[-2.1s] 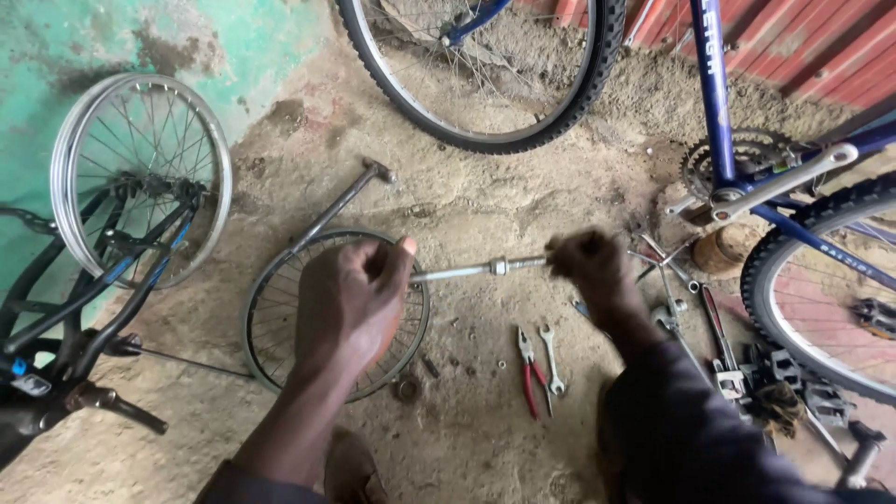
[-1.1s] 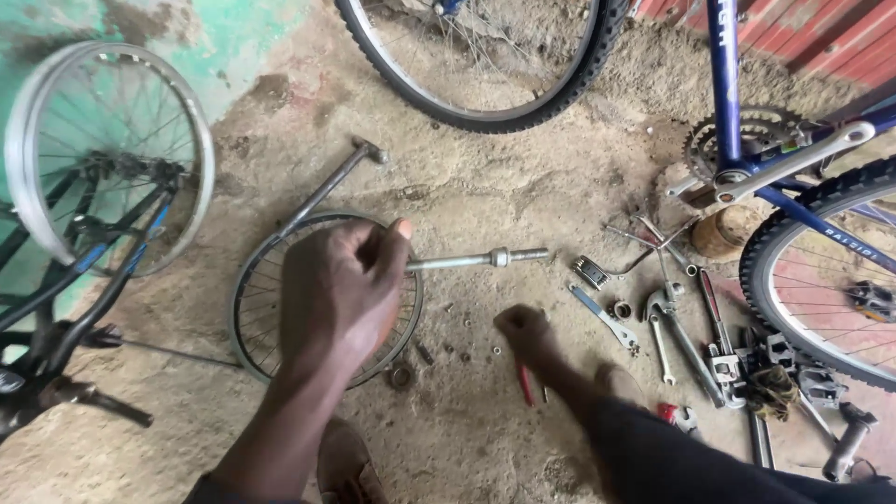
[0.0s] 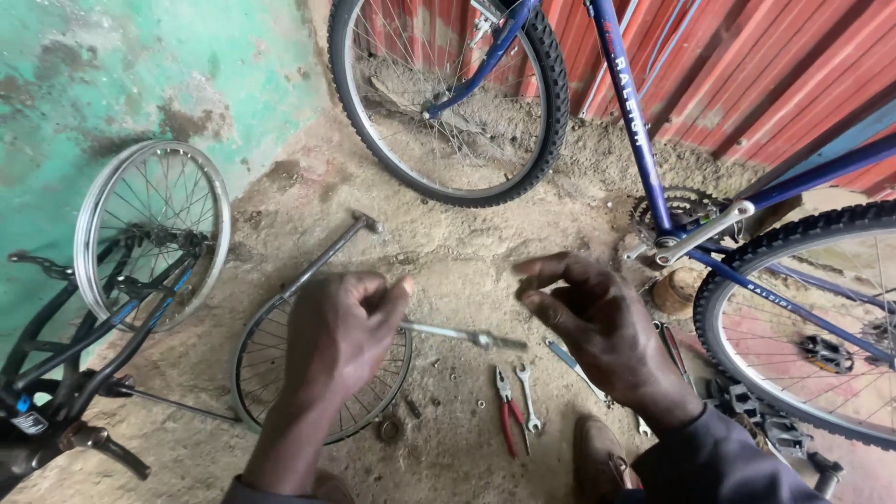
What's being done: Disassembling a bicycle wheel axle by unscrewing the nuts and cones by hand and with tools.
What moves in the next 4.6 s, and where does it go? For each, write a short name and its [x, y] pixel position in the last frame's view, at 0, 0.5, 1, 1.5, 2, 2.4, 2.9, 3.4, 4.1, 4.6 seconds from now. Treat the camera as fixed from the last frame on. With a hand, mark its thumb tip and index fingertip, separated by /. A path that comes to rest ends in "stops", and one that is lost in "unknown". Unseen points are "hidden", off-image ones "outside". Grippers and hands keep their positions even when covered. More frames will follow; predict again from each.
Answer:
threaded steel axle with cone: [451, 333] [503, 434] [464, 360] [463, 367] [477, 362] [444, 320] [443, 305] [437, 301] [450, 308] [453, 310]
thin dark locknut: [522, 284] [490, 357] hidden hidden hidden [516, 312] [543, 314] [526, 309] [504, 304] [507, 307]
left hand: [399, 287]/[387, 322] [479, 366]/[466, 358] [419, 307]/[413, 304] [419, 312]/[421, 310] [436, 317]/[434, 333] [393, 294]/[393, 318] [391, 291]/[397, 317] [386, 288]/[392, 316] [400, 297]/[401, 328] [407, 299]/[404, 329]
right hand: [529, 309]/[517, 284] [500, 366]/[503, 357] [516, 392]/[516, 385] [561, 325]/[556, 326] [530, 339]/[527, 339] [532, 331]/[525, 304] [533, 341]/[538, 310] [521, 335]/[509, 319] [518, 327]/[518, 307] [520, 328]/[519, 312]

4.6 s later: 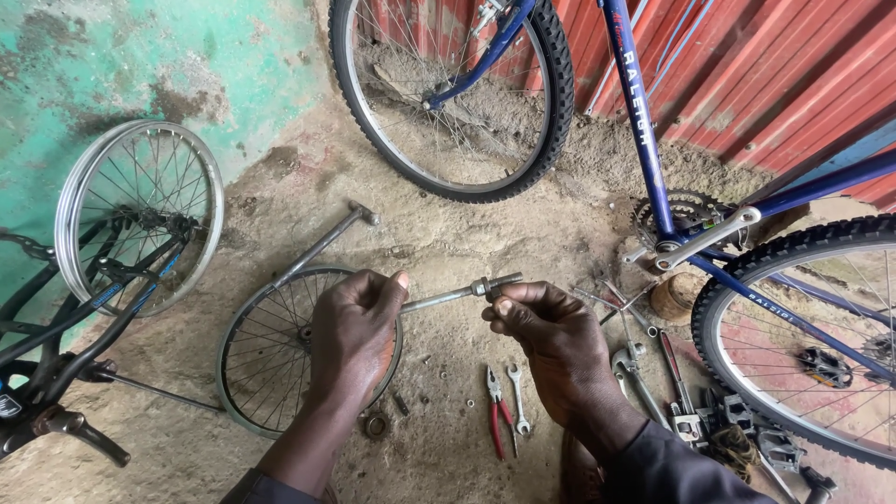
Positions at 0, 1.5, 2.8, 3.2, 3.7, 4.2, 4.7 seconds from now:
threaded steel axle with cone: [444, 297] [428, 299] [432, 309] [431, 310] [431, 313] [432, 312] [416, 284]
thin dark locknut: [494, 294] [509, 292] [509, 306] [511, 308] [512, 314] [512, 311] [490, 267]
left hand: [401, 285]/[396, 312] [383, 280]/[367, 325] [384, 279]/[372, 329] [384, 283]/[378, 326] [385, 282]/[380, 327] [382, 281]/[382, 325] [356, 262]/[356, 318]
right hand: [506, 314]/[506, 299] [509, 309]/[504, 282] [511, 331]/[512, 308] [512, 312]/[505, 312] [508, 326]/[514, 322] [517, 319]/[517, 328] [472, 396]/[474, 394]

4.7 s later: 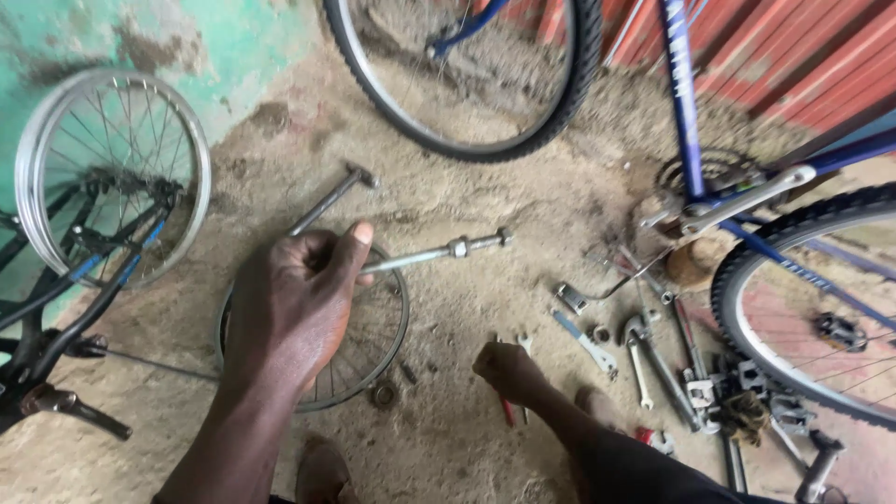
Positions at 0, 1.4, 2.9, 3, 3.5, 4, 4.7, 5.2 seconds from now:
threaded steel axle with cone: [423, 256] [400, 280] [426, 294] [426, 295] [422, 317] [435, 280] [457, 249] [477, 364]
thin dark locknut: [503, 237] [490, 278] [506, 303] [504, 305] [462, 324] [515, 273] [506, 187] [477, 304]
silver hex nut: hidden [525, 288] [529, 308] [527, 311] [482, 330] [548, 273] hidden hidden
thin flat metal tool: hidden [342, 343] [383, 344] [383, 343] [415, 385] [374, 365] [437, 398] [433, 395]
left hand: [357, 234]/[359, 294] [348, 238]/[341, 290] [384, 250]/[367, 295] [386, 250]/[369, 293] [384, 240]/[375, 283] [384, 240]/[383, 286] [413, 281]/[439, 298] [486, 372]/[488, 372]
right hand: [477, 368]/[479, 366] [524, 310]/[522, 282] [513, 340]/[529, 305] [514, 355]/[527, 320] [514, 408]/[518, 379] [550, 316]/[544, 287] [519, 310]/[507, 299] [504, 316]/[515, 322]

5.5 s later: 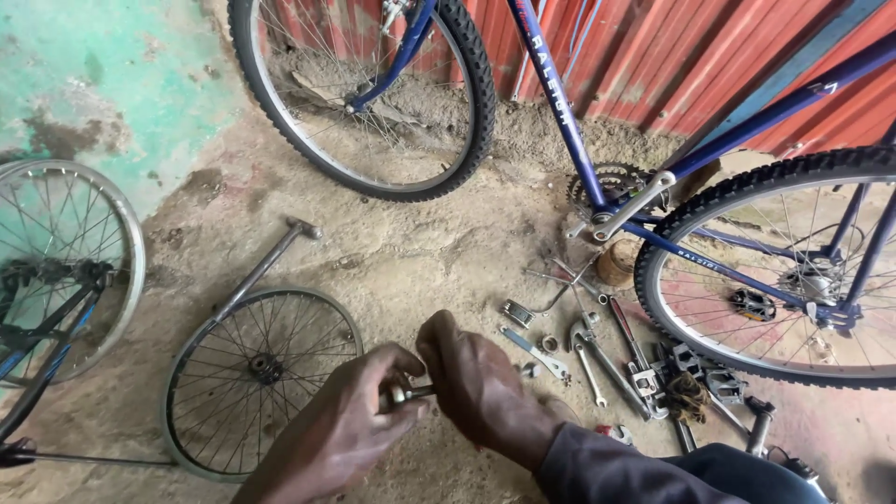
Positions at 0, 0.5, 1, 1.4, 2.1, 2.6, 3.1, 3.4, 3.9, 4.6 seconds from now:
threaded steel axle with cone: [419, 392] [468, 359] [455, 365] [443, 370] [437, 387] [453, 345] [436, 365] [403, 342] [366, 323] [358, 329]
thin dark locknut: [398, 395] [473, 361] [451, 364] [427, 372] [423, 389] [429, 348] [461, 337] [476, 332] [439, 309] [433, 322]
silver hex nut: hidden [423, 341] [417, 328] [405, 333] [404, 337] hidden hidden hidden [457, 306] hidden
small steel nut: hidden [340, 326] [390, 326] [396, 333] [396, 336] [416, 345] hidden hidden hidden hidden
thin flat metal tool: [366, 418] [358, 414] [380, 409] [379, 448] [359, 476] hidden hidden hidden [316, 400] hidden
left hand: [415, 408]/[413, 389] [361, 334]/[343, 318] [375, 328]/[402, 308] [377, 327]/[401, 337] [380, 330]/[402, 327] [407, 344]/[429, 349] [430, 350]/[433, 379] [344, 312]/[346, 363] [308, 301]/[312, 330] [289, 299]/[298, 327]
right hand: [430, 333]/[436, 373] [440, 336]/[424, 320] [430, 332]/[422, 312] [417, 345]/[415, 330] [414, 349]/[417, 334] [454, 304]/[457, 293] [448, 300]/[439, 281] [511, 248]/[493, 243] [447, 332]/[455, 302] [448, 325]/[448, 348]

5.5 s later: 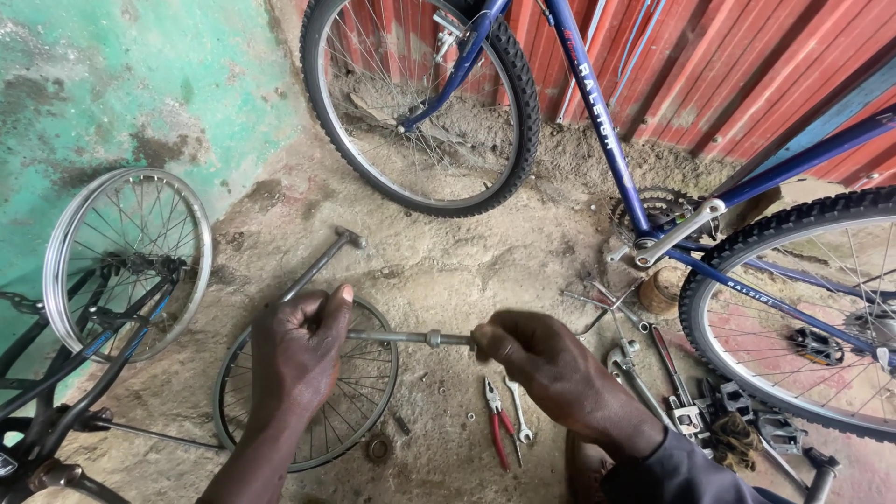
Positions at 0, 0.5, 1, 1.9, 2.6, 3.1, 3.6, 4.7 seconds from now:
threaded steel axle with cone: [402, 336] [403, 341] [404, 337] [481, 440] [406, 336] [409, 332] [407, 332] [390, 321]
thin dark locknut: [473, 342] [471, 346] [472, 341] hidden [474, 335] [476, 328] [476, 328] [454, 311]
left hand: [344, 298]/[345, 333] [348, 302]/[350, 329] [348, 302]/[346, 340] [469, 375]/[446, 392] [359, 305]/[350, 329] [362, 306]/[351, 332] [354, 302]/[346, 330] [333, 295]/[327, 322]
right hand: [486, 341]/[491, 369] [489, 335]/[492, 378] [499, 325]/[487, 378] [473, 355]/[478, 384] [498, 350]/[482, 329] [491, 345]/[488, 328] [491, 348]/[487, 362] [501, 341]/[494, 313]

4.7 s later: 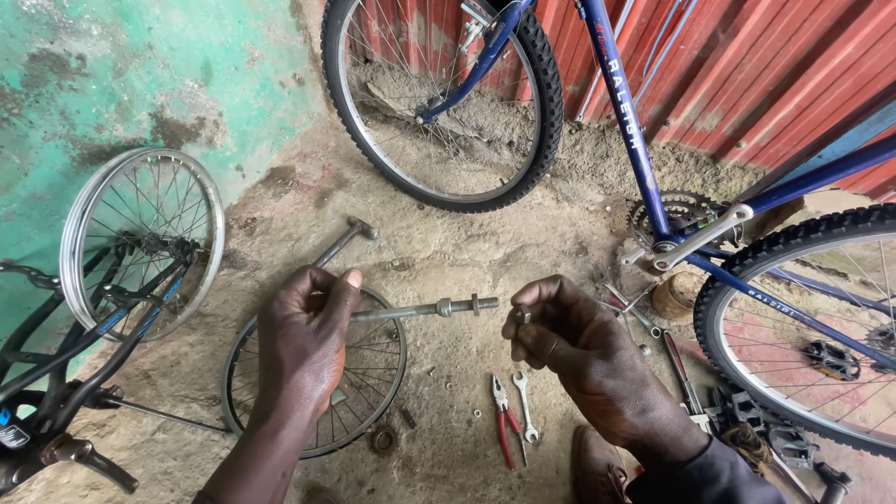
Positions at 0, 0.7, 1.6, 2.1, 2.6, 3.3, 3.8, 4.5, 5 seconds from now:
threaded steel axle with cone: [410, 311] [419, 319] [426, 325] stops
thin dark locknut: [475, 304] [483, 314] [491, 324] [497, 332] [497, 328] [494, 330] stops
silver hex nut: [522, 315] [518, 319] [512, 324] [517, 334] [516, 329] [513, 330] [511, 333] stops
left hand: [354, 283]/[347, 309] [367, 288]/[358, 315] [368, 291]/[362, 316] stops
right hand: [524, 336]/[517, 308] [518, 347]/[519, 318] [512, 347]/[509, 322] [526, 325]/[521, 366] [523, 348]/[512, 355] [523, 335]/[527, 370] [527, 343]/[515, 359] [508, 354]/[511, 336] [505, 349]/[510, 347]

